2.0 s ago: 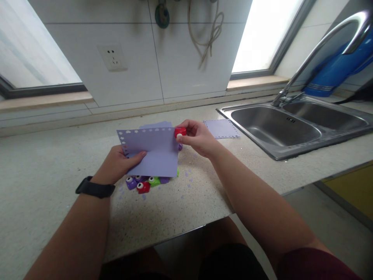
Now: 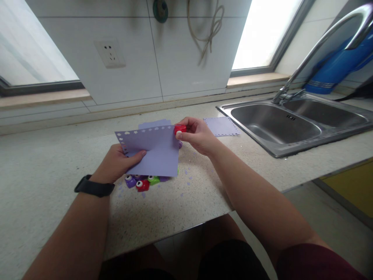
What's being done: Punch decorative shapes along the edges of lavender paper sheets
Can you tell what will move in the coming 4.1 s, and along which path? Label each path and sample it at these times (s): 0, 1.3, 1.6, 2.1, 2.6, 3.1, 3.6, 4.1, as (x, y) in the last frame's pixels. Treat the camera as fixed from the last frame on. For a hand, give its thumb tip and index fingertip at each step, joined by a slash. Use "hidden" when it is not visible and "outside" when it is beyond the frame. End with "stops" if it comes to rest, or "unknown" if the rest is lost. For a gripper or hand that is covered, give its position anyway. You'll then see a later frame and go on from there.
lavender paper sheet with punched edges: (150, 151) (151, 153) (151, 150) (150, 147) (148, 143) (144, 140) stops
red craft punch: (180, 131) (182, 131) (181, 129) (185, 121) (182, 130) (181, 134) (177, 144) (177, 148)
left hand: (147, 152)/(146, 148) (150, 154)/(149, 149) (147, 153)/(146, 146) (146, 149)/(145, 145) (141, 145)/(142, 142) (138, 141)/(140, 138) stops
right hand: (175, 137)/(179, 129) (175, 137)/(183, 131) (175, 136)/(181, 129) (185, 118)/(184, 120) (179, 127)/(179, 131) (182, 129)/(181, 137) (176, 140)/(179, 145) (177, 148)/(179, 149)

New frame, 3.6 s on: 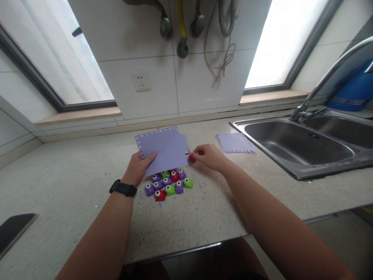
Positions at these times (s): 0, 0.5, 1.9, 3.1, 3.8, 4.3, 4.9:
lavender paper sheet with punched edges: (162, 152) (163, 152) (169, 151) (160, 144) (162, 147) (168, 154) (169, 155)
purple craft punch: (181, 173) (181, 173) (181, 173) (183, 170) (191, 148) (195, 138) (194, 139)
left hand: (158, 153)/(157, 150) (159, 153)/(158, 150) (162, 158)/(164, 156) (157, 152)/(157, 147) (160, 154)/(159, 149) (163, 158)/(164, 155) (164, 159)/(164, 158)
right hand: (192, 154)/(193, 159) (192, 162)/(193, 163) (188, 148)/(190, 155) (185, 173)/(183, 169) (191, 152)/(190, 149) (194, 143)/(195, 137) (194, 145)/(194, 137)

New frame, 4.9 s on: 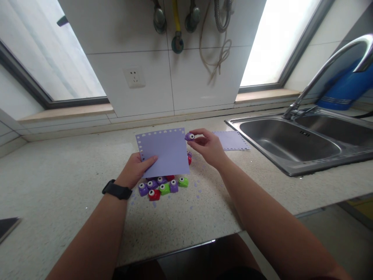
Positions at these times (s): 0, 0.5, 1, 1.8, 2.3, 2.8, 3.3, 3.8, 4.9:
purple craft punch: (189, 137) (189, 138) (186, 141) (187, 144) (188, 144) stops
right hand: (189, 143)/(189, 134) (188, 144)/(189, 135) (184, 145)/(185, 137) (184, 148)/(186, 139) (185, 149)/(186, 140) (186, 149)/(187, 140) (186, 149)/(188, 141) (186, 149)/(186, 140) (186, 150)/(186, 144)

